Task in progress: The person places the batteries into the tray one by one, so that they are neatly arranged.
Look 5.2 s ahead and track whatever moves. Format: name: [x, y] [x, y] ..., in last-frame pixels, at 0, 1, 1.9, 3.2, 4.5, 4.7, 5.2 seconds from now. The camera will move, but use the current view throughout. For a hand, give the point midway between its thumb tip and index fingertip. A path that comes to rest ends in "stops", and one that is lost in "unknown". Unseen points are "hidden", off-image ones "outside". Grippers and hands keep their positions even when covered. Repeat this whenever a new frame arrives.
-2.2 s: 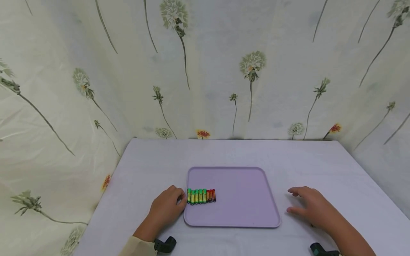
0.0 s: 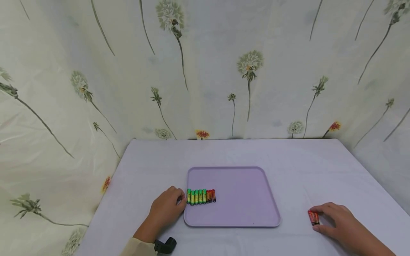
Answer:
small red battery: [316, 218] [312, 209] [284, 197] [252, 188] [230, 192] [226, 193] [219, 195]
right hand: [314, 216] [311, 208] [284, 196] [255, 187] [235, 193] [231, 194] [224, 195]

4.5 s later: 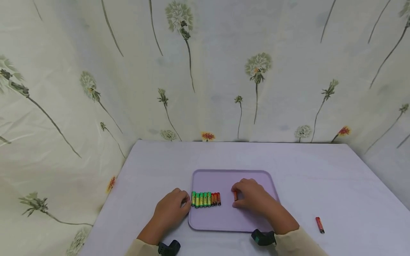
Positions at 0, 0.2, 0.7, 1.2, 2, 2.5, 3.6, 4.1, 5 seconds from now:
small red battery: [236, 196] [232, 197] [224, 198] [221, 198] [226, 199] stops
right hand: [240, 197] [236, 198] [229, 199] [226, 199] [239, 196] [255, 187] [292, 198] [308, 211] [317, 222]

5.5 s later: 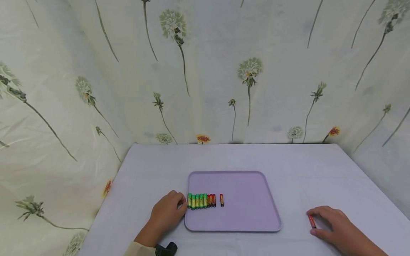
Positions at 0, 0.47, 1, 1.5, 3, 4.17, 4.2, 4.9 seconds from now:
small red battery: [312, 222] [311, 221] [303, 213] [286, 202] [243, 199] [224, 200] [224, 200] [220, 199]
right hand: [311, 220] [311, 219] [303, 212] [287, 201] [247, 198] [228, 199] [227, 199] [222, 199]

